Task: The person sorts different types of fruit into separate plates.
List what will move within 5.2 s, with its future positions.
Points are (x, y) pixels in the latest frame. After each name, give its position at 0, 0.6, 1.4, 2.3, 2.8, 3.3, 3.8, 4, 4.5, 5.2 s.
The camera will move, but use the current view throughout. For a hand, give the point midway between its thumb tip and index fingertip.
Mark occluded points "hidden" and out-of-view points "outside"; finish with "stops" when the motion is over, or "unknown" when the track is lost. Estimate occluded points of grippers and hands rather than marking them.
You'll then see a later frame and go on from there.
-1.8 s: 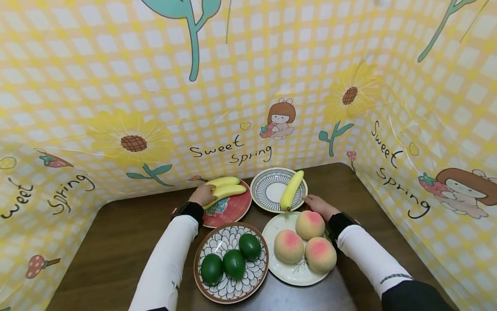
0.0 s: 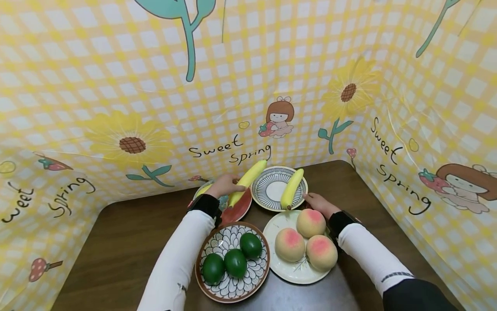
yellow banana: (246, 181) (270, 174) (280, 180) (282, 182) (282, 183) stops
yellow banana: (206, 189) (206, 189) (206, 189) (206, 189) (206, 189) (206, 189) (206, 189) (206, 189) (206, 189) (216, 185)
left hand: (238, 186) (260, 178) (269, 185) (270, 189) (270, 187) (262, 180) (216, 165) (204, 177) (210, 186) (206, 189)

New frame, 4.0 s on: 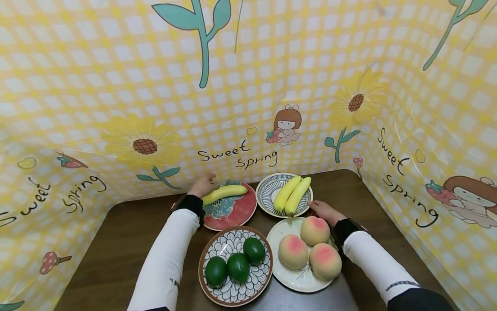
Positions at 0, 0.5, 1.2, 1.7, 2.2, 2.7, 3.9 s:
yellow banana: (223, 192) (223, 192) (224, 188) (226, 191) (226, 190) (242, 179) (276, 181)
left hand: (211, 180) (217, 190) (212, 192) (215, 199) (215, 199) (235, 187) (265, 191)

